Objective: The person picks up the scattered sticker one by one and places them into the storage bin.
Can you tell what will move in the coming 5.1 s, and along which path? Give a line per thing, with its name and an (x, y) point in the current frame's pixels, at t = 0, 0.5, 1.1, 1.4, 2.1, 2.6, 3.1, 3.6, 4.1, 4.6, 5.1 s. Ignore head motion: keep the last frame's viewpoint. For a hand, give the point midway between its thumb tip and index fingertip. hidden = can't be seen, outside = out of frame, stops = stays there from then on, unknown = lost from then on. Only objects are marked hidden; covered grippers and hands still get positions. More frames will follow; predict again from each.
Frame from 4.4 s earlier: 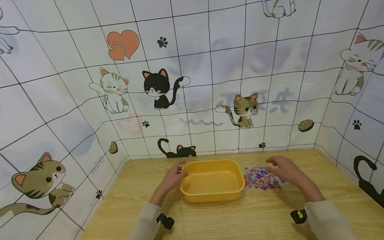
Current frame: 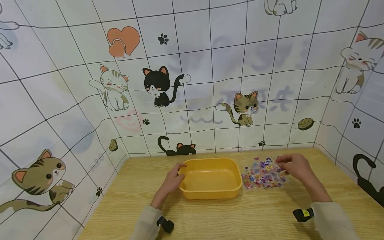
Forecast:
clear sticker sheet with purple figure: (265, 166) (260, 159) (250, 156) (245, 157) (234, 164) (224, 166) (213, 174) (209, 178) (207, 180) (208, 180) (210, 181)
right hand: (281, 163) (277, 155) (268, 152) (260, 153) (241, 156) (230, 158) (215, 163) (211, 167) (215, 172) (221, 175) (221, 178)

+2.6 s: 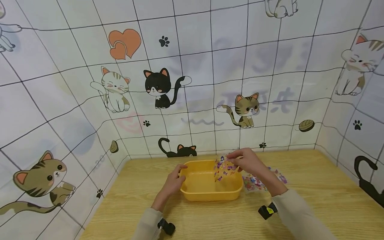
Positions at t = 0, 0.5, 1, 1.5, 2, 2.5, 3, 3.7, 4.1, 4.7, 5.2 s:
clear sticker sheet with purple figure: (225, 168) (213, 176) (210, 179) (208, 181) (209, 182) (211, 183) stops
right hand: (231, 159) (216, 164) (212, 169) (216, 174) (222, 177) (222, 180) (222, 180) (223, 179) (223, 173) (232, 169) (245, 169)

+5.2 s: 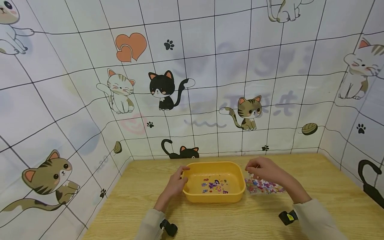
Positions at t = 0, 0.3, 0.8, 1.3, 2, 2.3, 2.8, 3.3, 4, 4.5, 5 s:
clear sticker sheet with small multicolored stickers: (265, 184) (265, 184) (265, 184) (265, 184) (261, 178) (263, 178) (260, 179) (259, 178) (256, 178) (258, 175) (260, 170)
right hand: (248, 171) (257, 171) (269, 174) (276, 177) (277, 182) (277, 183) (277, 183) (279, 183) (277, 181) (281, 176) (283, 172)

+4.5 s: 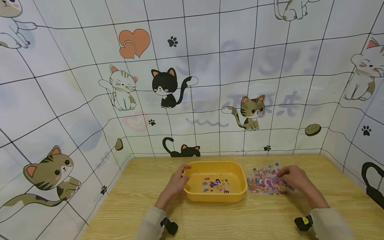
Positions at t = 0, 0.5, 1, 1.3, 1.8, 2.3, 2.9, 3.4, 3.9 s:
clear sticker sheet with small multicolored stickers: (268, 177) (270, 173) (271, 168) (271, 166) (272, 162) (272, 161) (264, 162) (254, 163) (239, 165)
right hand: (283, 177) (285, 172) (287, 168) (287, 166) (288, 163) (287, 162) (278, 163) (269, 165) (252, 164)

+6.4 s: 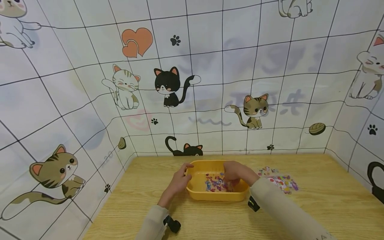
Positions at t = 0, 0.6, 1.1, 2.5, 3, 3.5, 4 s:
right hand: (228, 181) (231, 175) (232, 178) (236, 171) (256, 171) (266, 173) (274, 178)

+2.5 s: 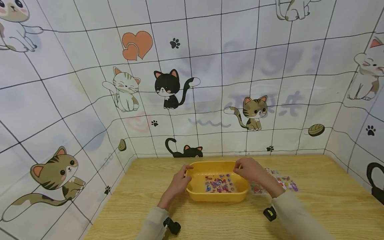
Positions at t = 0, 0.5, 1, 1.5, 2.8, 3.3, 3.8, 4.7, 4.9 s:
right hand: (236, 172) (256, 172) (266, 174) (274, 179) (283, 184) (290, 190) stops

